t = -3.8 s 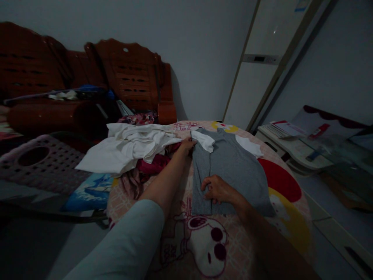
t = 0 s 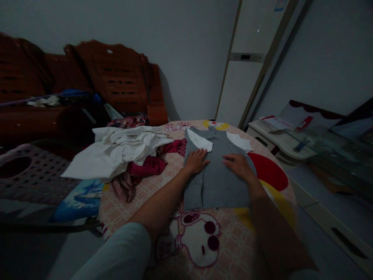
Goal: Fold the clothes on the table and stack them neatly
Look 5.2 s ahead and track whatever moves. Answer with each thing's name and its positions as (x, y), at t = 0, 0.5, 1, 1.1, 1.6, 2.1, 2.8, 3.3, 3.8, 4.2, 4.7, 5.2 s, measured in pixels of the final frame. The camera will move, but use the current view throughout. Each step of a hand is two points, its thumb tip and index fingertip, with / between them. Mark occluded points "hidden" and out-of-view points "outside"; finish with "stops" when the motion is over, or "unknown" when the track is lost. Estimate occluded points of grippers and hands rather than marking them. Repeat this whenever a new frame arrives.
gray knit top with white sleeves: (220, 165) (220, 165) (217, 165) (215, 165) (213, 165) (213, 166) (211, 164) (211, 164) (209, 165) (209, 165) (208, 151) (207, 152)
left hand: (208, 160)/(206, 151) (208, 160)/(207, 151) (208, 160)/(208, 151) (210, 161)/(211, 152) (209, 164)/(219, 163) (209, 164)/(217, 164) (207, 162)/(214, 163) (205, 158)/(211, 156) (198, 203)/(197, 196) (192, 206)/(200, 201) (191, 148)/(197, 143) (191, 171)/(201, 166)
right hand: (224, 162)/(221, 159) (250, 164)/(252, 167) (236, 162)/(233, 154) (225, 166)/(222, 156) (233, 159)/(231, 151) (214, 141)/(209, 135) (221, 174)/(222, 176) (223, 185)/(223, 184) (233, 206)/(222, 194) (232, 198)/(219, 191) (227, 151)/(223, 143) (225, 171)/(219, 169)

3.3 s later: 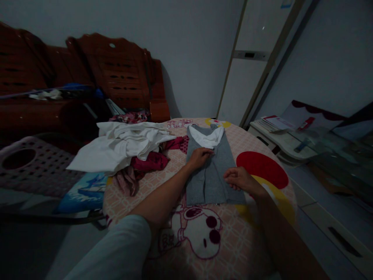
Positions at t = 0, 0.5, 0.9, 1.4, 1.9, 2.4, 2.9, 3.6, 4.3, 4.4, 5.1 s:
gray knit top with white sleeves: (213, 162) (211, 162) (211, 162) (210, 149) (209, 149) (213, 185) (214, 186) stops
left hand: (206, 155)/(213, 154) (200, 199)/(199, 192) (194, 202)/(201, 197) (193, 146)/(199, 140) (193, 168)/(203, 163) (199, 196)/(206, 194) (185, 143)/(188, 143) (189, 141)/(189, 144) (187, 144)/(186, 143) (186, 144)/(186, 143) (185, 144)/(188, 144)
right hand: (224, 182)/(224, 181) (234, 203)/(223, 191) (233, 195)/(220, 188) (229, 149)/(225, 141) (227, 169)/(220, 167) (228, 201)/(229, 205) (215, 160)/(207, 157) (217, 161)/(218, 167) (217, 156)/(213, 155) (218, 155)/(215, 152) (213, 161)/(211, 163)

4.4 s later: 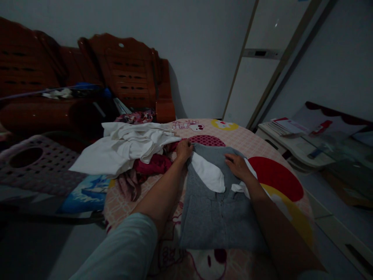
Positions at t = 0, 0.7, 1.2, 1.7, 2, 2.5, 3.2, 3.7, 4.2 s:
left hand: (192, 146)/(191, 145) (190, 146)/(194, 147) (188, 150)/(194, 151) (190, 151)/(194, 150) (191, 153)/(196, 152) (187, 153)/(195, 151) (195, 148)/(197, 148) (194, 148)/(195, 141) (194, 145)/(193, 144)
right hand: (226, 160)/(222, 156) (220, 166)/(218, 168) (212, 170)/(216, 176) (209, 180)/(206, 165) (208, 183)/(210, 177) (225, 164)/(226, 162) (229, 166)/(227, 165) (226, 167)/(225, 167) (226, 166)/(224, 166)

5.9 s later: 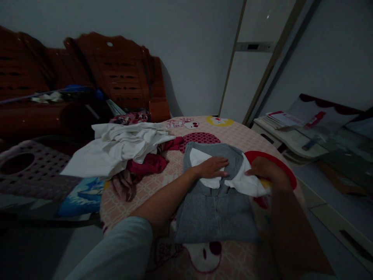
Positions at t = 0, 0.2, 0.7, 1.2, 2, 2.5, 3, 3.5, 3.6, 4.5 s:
left hand: (226, 175)/(230, 165) (227, 180)/(231, 166) (217, 147)/(222, 154) (221, 152)/(218, 157) (217, 163)/(214, 161) (213, 152)/(204, 159) (199, 154)/(204, 151) (218, 176)/(215, 179) (219, 176)/(217, 177) (216, 176)/(219, 174)

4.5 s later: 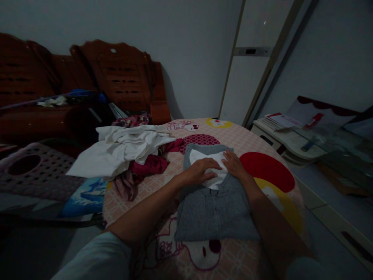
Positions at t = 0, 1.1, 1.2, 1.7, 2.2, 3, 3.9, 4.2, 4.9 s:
gray knit top with white sleeves: (214, 191) (214, 190) (214, 190) (213, 188) (213, 186) (213, 177) (213, 177) (214, 177) (214, 188)
left hand: (215, 176)/(218, 174) (205, 190)/(203, 190) (206, 198)/(206, 195) (205, 208)/(206, 197) (205, 190)/(206, 189) (219, 177)/(217, 164) (189, 148)/(187, 147) (193, 147)/(190, 147) (188, 178)/(193, 173)
right hand: (221, 160)/(220, 154) (222, 160)/(221, 155) (222, 160)/(221, 155) (228, 200)/(227, 194) (232, 190)/(232, 187) (217, 171)/(211, 164) (234, 152)/(237, 150) (227, 148)/(232, 145) (248, 178)/(245, 175)

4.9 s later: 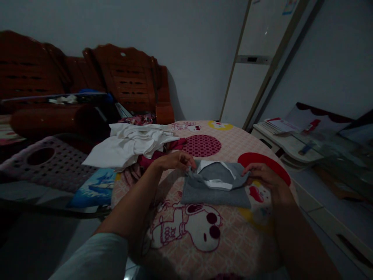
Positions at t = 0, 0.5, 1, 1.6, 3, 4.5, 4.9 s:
left hand: (192, 173)/(196, 168) (203, 168)/(203, 167) (192, 154)/(190, 156) (192, 163)/(190, 162) (190, 172)/(193, 160) (212, 180)/(216, 166) (211, 181)/(215, 169)
right hand: (247, 175)/(244, 173) (238, 166)/(237, 167) (232, 161)/(230, 161) (208, 173)/(200, 170) (196, 187)/(200, 187) (215, 175)/(213, 167) (222, 170)/(220, 166)

